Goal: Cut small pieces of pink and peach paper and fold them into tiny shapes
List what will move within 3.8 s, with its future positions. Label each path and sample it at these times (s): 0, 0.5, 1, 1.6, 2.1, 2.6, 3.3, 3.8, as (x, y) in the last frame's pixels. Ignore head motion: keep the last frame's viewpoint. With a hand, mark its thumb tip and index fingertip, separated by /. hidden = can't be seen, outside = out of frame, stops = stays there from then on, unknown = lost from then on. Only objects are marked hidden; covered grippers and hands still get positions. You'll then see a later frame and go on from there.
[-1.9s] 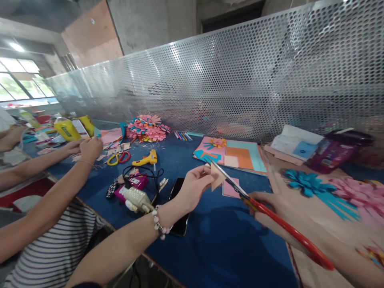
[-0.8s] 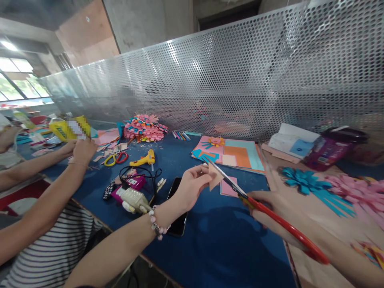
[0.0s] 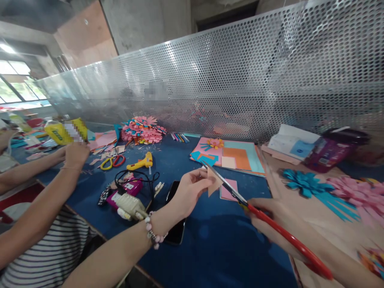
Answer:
large scissors with red and yellow handles: (251, 209) (251, 209) (251, 210) (248, 210) (256, 203) (264, 231) (259, 236) (259, 236)
small folded piece of peach paper: (214, 181) (213, 181) (213, 182) (213, 183) (204, 174) (204, 174) (185, 163) (187, 163)
left hand: (214, 182)/(212, 181) (214, 180)/(212, 180) (215, 180)/(213, 179) (215, 180)/(211, 182) (202, 171)/(205, 168) (204, 171)/(211, 166) (185, 160)/(187, 158) (187, 161)/(188, 159)
right hand: (251, 215)/(254, 224) (248, 215)/(254, 224) (249, 216)/(253, 225) (247, 216)/(247, 224) (249, 211)/(260, 220) (272, 246)/(281, 242) (197, 188)/(196, 187) (193, 185)/(194, 185)

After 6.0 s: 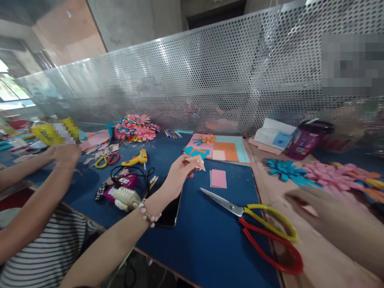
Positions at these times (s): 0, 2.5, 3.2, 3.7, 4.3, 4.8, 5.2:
large scissors with red and yellow handles: (244, 215) (241, 205) (233, 199) (228, 195) stops
small folded piece of peach paper: (197, 162) (197, 163) (193, 159) stops
left hand: (197, 162)/(196, 161) (204, 170)/(198, 154) (199, 164)/(196, 155) (195, 159)/(194, 157) stops

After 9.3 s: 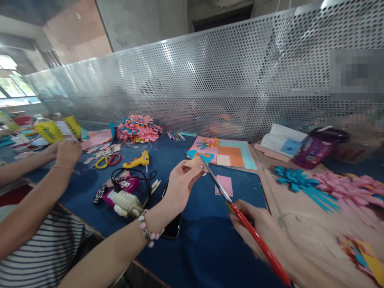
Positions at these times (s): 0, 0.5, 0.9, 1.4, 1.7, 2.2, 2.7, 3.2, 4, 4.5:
large scissors with red and yellow handles: (233, 207) (248, 207) (247, 232) (246, 235) stops
small folded piece of peach paper: (196, 163) (193, 161) (184, 157) (185, 157) (185, 158) (188, 158) (213, 174) (217, 186) (218, 186) (214, 183)
left hand: (202, 168)/(199, 165) (198, 165)/(197, 162) (189, 159)/(187, 159) (190, 159)/(189, 159) (190, 160)/(188, 159) (193, 161)/(192, 159) (215, 181)/(216, 176) (218, 192)/(220, 178) (217, 186)/(220, 185) (215, 183)/(218, 185)
right hand: (234, 219)/(236, 224) (243, 213)/(256, 229) (261, 248)/(265, 238) (204, 187)/(203, 183) (203, 185)/(202, 187) (261, 201)/(260, 205) (263, 205)/(256, 203) (224, 186)/(219, 187) (227, 186)/(221, 178) (222, 189)/(217, 187)

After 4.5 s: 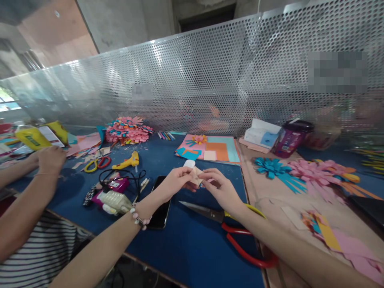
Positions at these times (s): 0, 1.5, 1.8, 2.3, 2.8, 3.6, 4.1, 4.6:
small folded piece of peach paper: (196, 176) (200, 178) (200, 178) (198, 174) (202, 171) (203, 175) stops
right hand: (204, 180)/(200, 179) (206, 176)/(204, 171) (207, 180)/(208, 170) (206, 181)/(202, 175) (209, 179)/(204, 177) (208, 178)/(208, 167) (206, 177)/(206, 174) (207, 176)/(206, 175)

